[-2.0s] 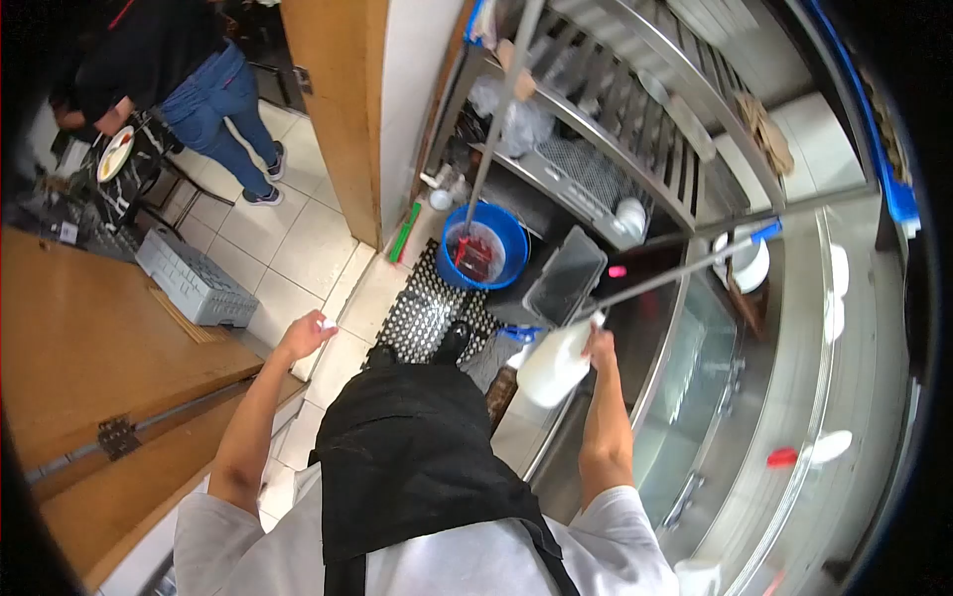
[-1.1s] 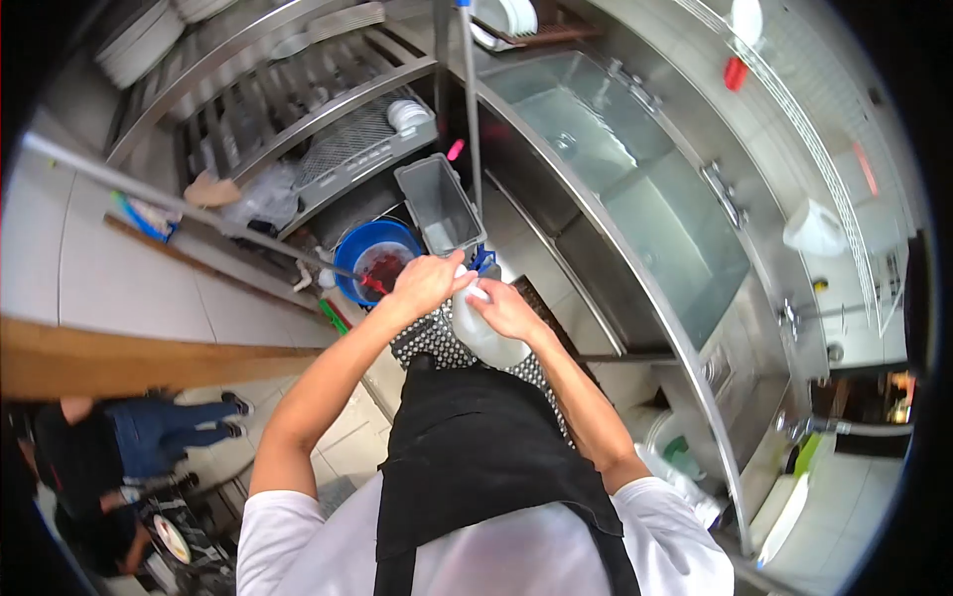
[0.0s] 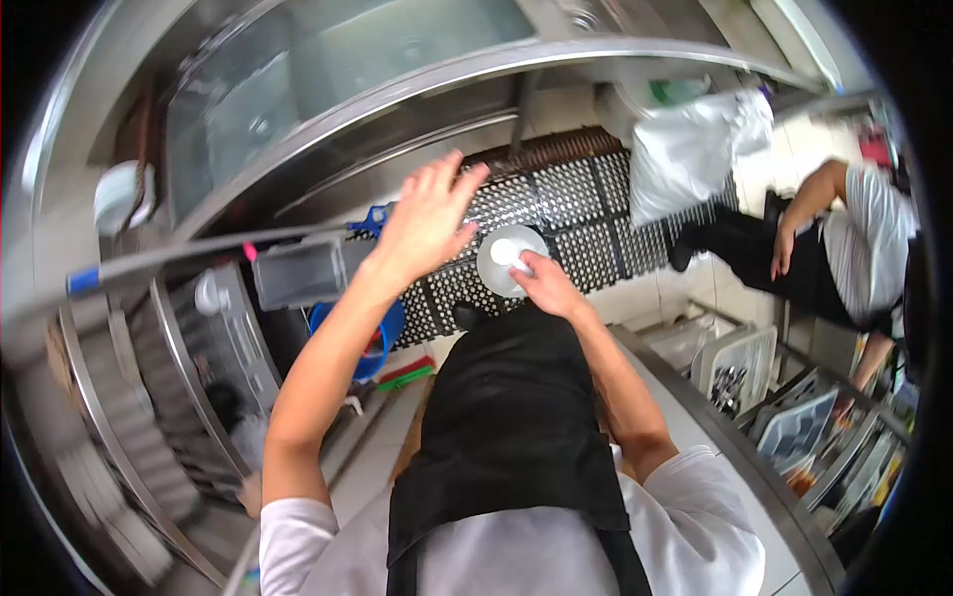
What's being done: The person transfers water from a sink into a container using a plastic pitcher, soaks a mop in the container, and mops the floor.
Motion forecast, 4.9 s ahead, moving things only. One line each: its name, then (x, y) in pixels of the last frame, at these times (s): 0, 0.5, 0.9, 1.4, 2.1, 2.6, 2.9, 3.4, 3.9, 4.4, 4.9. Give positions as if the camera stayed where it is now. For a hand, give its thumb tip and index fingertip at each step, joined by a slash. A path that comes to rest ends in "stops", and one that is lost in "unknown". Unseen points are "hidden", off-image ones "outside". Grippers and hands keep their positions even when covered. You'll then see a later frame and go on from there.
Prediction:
translucent gallon jug: (511, 261) (573, 219) (565, 138) (553, 130) stops
small white jug cap: (503, 252) (580, 186) (572, 124) (565, 113) hidden hidden hidden hidden hidden hidden hidden
white cut-jug plastic pitcher: hidden hidden hidden hidden hidden hidden hidden outside (432, 1) (413, 16) (276, 65)
left hand: (470, 223)/(481, 168) (503, 76)/(506, 34) (372, 71)/(410, 55) (395, 83)/(421, 51) (489, 66)/(490, 20) (476, 67)/(467, 34) (478, 75)/(467, 44) (475, 75)/(462, 44) (481, 80)/(463, 41) (426, 54)/(389, 43) (259, 168)/(251, 178)
right hand: (514, 271)/(521, 273) (571, 203)/(573, 207) (569, 139)/(568, 139) (560, 169)/(557, 170) (570, 1)/outside unknown

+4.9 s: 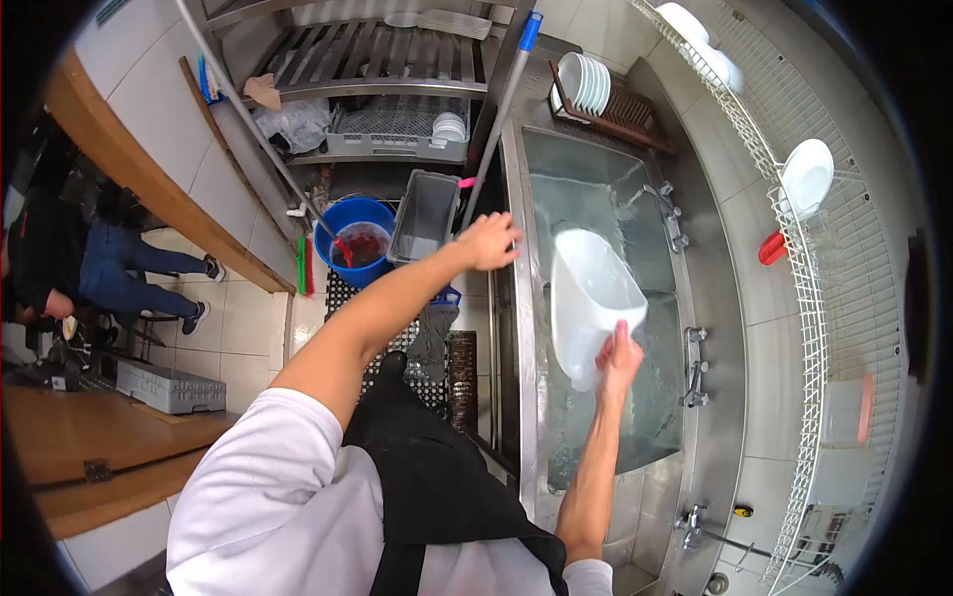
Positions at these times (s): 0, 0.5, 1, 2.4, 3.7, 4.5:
white cut-jug plastic pitcher: (593, 304) (503, 226) (523, 207) (590, 325) (631, 323) (592, 403)
left hand: (516, 254)/(513, 241) (449, 191)/(450, 185) (445, 200)/(443, 194) (361, 260)/(357, 257) (411, 227)/(408, 220) (546, 265)/(548, 265)
right hand: (623, 321)/(613, 351) (510, 205)/(519, 231) (469, 197)/(505, 208) (625, 349)/(609, 371) (590, 303)/(616, 322) (576, 396)/(583, 409)

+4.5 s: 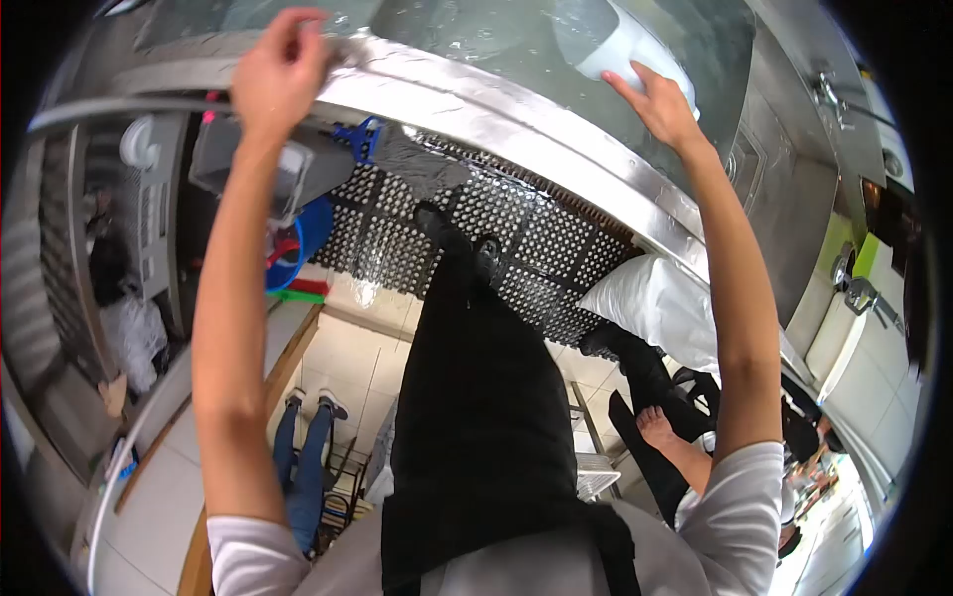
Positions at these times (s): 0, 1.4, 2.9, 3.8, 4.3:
white cut-jug plastic pitcher: (633, 57) (137, 79) (612, 76) (62, 212) hidden
left hand: (316, 31)/(321, 24) (212, 178)/(189, 161) (298, 308)/(294, 304) (214, 184)/(205, 178) (226, 184)/(208, 176)

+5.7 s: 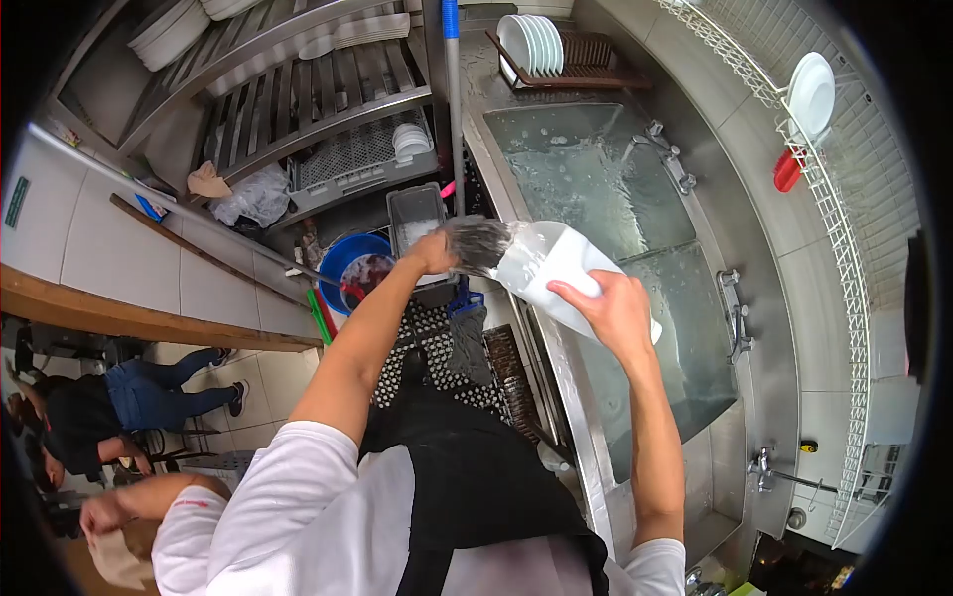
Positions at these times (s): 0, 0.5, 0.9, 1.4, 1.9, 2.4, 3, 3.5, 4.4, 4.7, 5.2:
white cut-jug plastic pitcher: (566, 276) (592, 280) (656, 389) (647, 332) (514, 419) (459, 494) (538, 529) (807, 438) (824, 385) stops
left hand: (451, 257)/(448, 238) (414, 249)/(411, 250) (370, 278)/(358, 287) (394, 277)/(391, 278) (380, 305)/(382, 303) (389, 310)/(394, 307) (405, 330)/(406, 335) (449, 328)/(447, 334) (473, 378)/(467, 373) (541, 376)/(550, 375) (118, 377)/(120, 377)
right hand: (557, 289)/(591, 299) (620, 294)/(618, 303) (637, 393)/(658, 392) (680, 366)/(660, 375) (539, 462)/(514, 474) (469, 501)/(460, 509) (576, 556)/(547, 564) (806, 451)/(818, 450) (769, 399)/(766, 399) (617, 320)/(615, 328) (425, 285)/(441, 297)

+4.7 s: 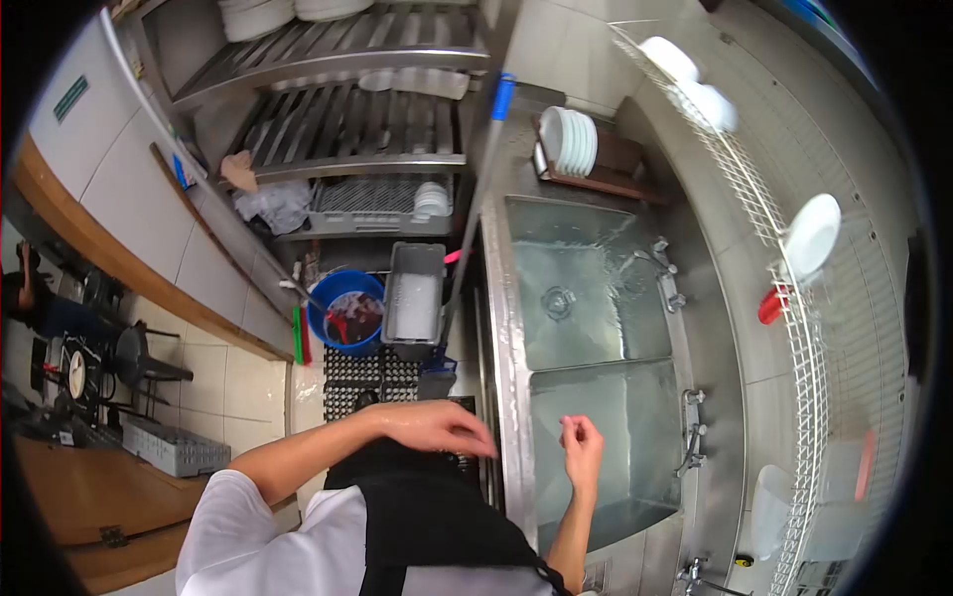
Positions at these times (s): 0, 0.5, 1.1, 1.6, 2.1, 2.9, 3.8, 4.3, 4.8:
gray mop with blue grip and clamp: (471, 231) (471, 231) (471, 231) (471, 231) (471, 231) (514, 346) (480, 192) (438, 142) (472, 245)
left hand: (485, 453)/(495, 454) (127, 336)/(130, 338) (101, 262)/(104, 261) (105, 270)/(111, 268) (176, 284)/(197, 273) (292, 369)/(293, 362) (288, 371)/(288, 373) (288, 375)/(288, 377) (291, 361)/(290, 361)
right hand: (571, 419)/(568, 425) (406, 345)/(418, 359) (337, 328)/(347, 347) (331, 317)/(341, 334) (447, 200)/(446, 178) (481, 286)/(473, 309) unknown

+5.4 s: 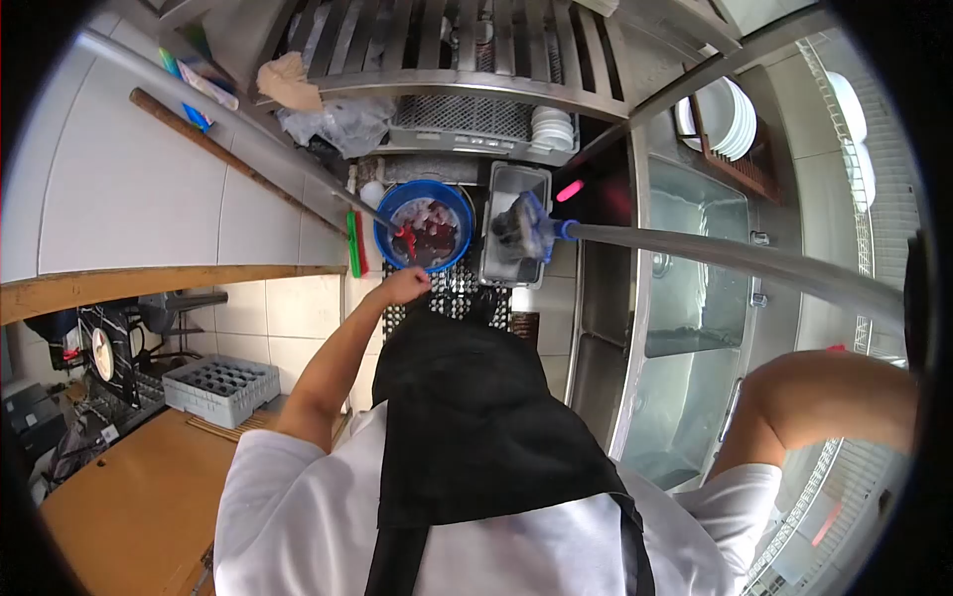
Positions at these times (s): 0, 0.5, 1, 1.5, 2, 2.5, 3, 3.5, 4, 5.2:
gray mop with blue grip and clamp: (707, 250) (644, 261) (722, 282) (670, 113) (513, 152) (639, 42) (592, 97) (582, 111) outside (554, 40)
left hand: (430, 287)/(426, 288) (562, 279)/(571, 227) (710, 304)/(675, 286) unknown

